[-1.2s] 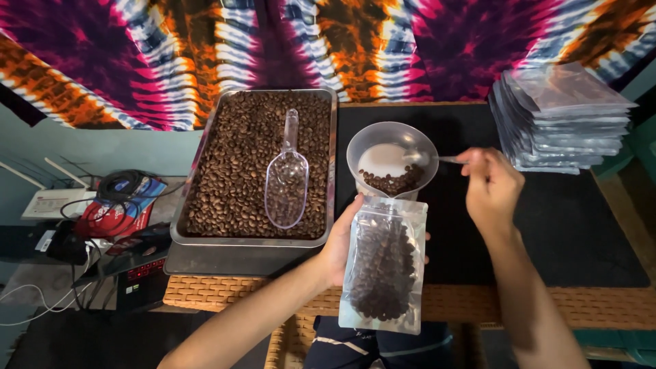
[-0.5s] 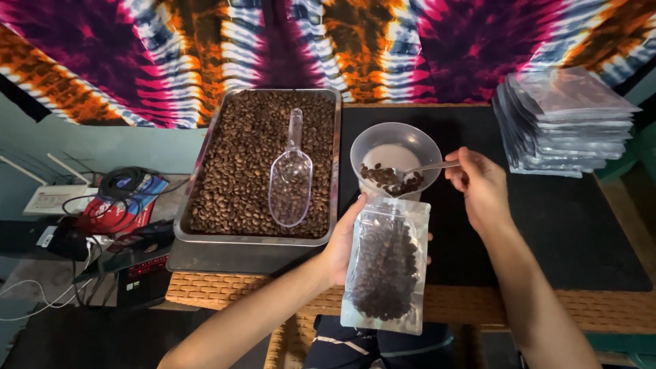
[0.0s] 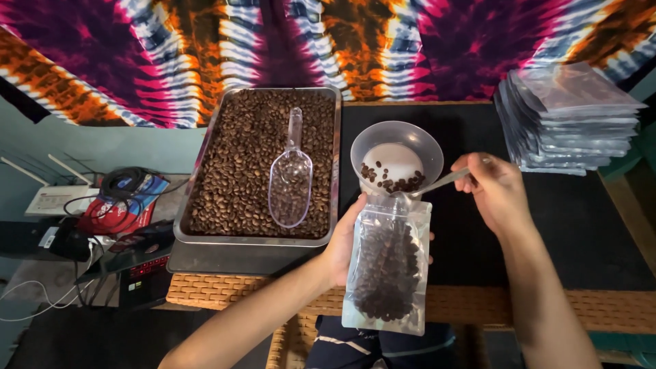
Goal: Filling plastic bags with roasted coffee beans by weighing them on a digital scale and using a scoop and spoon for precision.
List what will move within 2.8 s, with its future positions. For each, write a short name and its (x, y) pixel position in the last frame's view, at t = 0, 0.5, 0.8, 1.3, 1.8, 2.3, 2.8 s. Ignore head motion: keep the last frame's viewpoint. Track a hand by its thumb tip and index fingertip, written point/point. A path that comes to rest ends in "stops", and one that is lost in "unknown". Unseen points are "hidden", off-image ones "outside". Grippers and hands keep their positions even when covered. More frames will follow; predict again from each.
metal spoon: (439, 183) (422, 157) (430, 157) (436, 168) (424, 167) (433, 174) (413, 168)
right hand: (475, 153)/(460, 161) (443, 156)/(432, 150) (477, 144)/(458, 146) (481, 144)/(462, 161) (472, 146)/(457, 157) (480, 149)/(461, 159) (446, 158)/(432, 160)

